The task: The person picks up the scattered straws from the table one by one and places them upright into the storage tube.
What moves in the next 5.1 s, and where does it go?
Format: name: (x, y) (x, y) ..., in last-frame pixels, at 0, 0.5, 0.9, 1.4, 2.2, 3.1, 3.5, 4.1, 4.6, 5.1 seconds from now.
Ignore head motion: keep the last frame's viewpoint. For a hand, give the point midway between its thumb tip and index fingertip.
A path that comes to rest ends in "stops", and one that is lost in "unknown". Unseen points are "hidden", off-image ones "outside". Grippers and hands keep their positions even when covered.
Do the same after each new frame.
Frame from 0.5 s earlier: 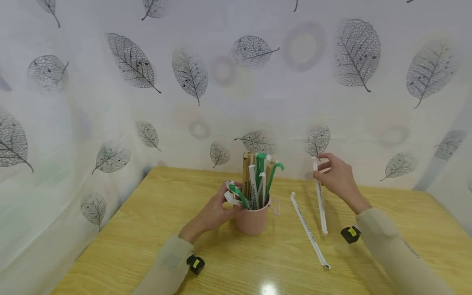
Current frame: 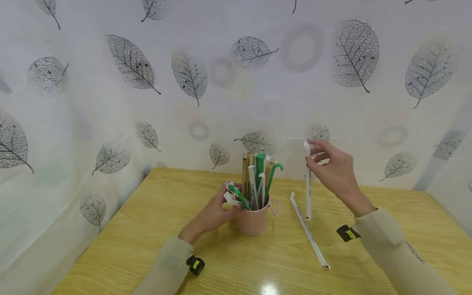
white paper-wrapped straw: (308, 181) (294, 173) (284, 168) (274, 170) (267, 193) (273, 189) stops
white paper-wrapped straw: (308, 231) (308, 231) (308, 231) (308, 231) (308, 231) (309, 232) (313, 233) (318, 232) (318, 217) (315, 194)
right hand: (308, 150) (300, 141) (294, 139) (283, 147) (271, 180) (296, 204) (300, 209) (304, 207) (306, 187) (314, 166)

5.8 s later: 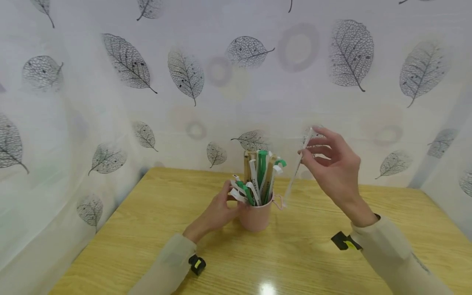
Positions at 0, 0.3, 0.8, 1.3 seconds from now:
white paper-wrapped straw: (296, 169) (286, 167) (278, 172) (271, 186)
right hand: (308, 142) (300, 142) (287, 151) (276, 163)

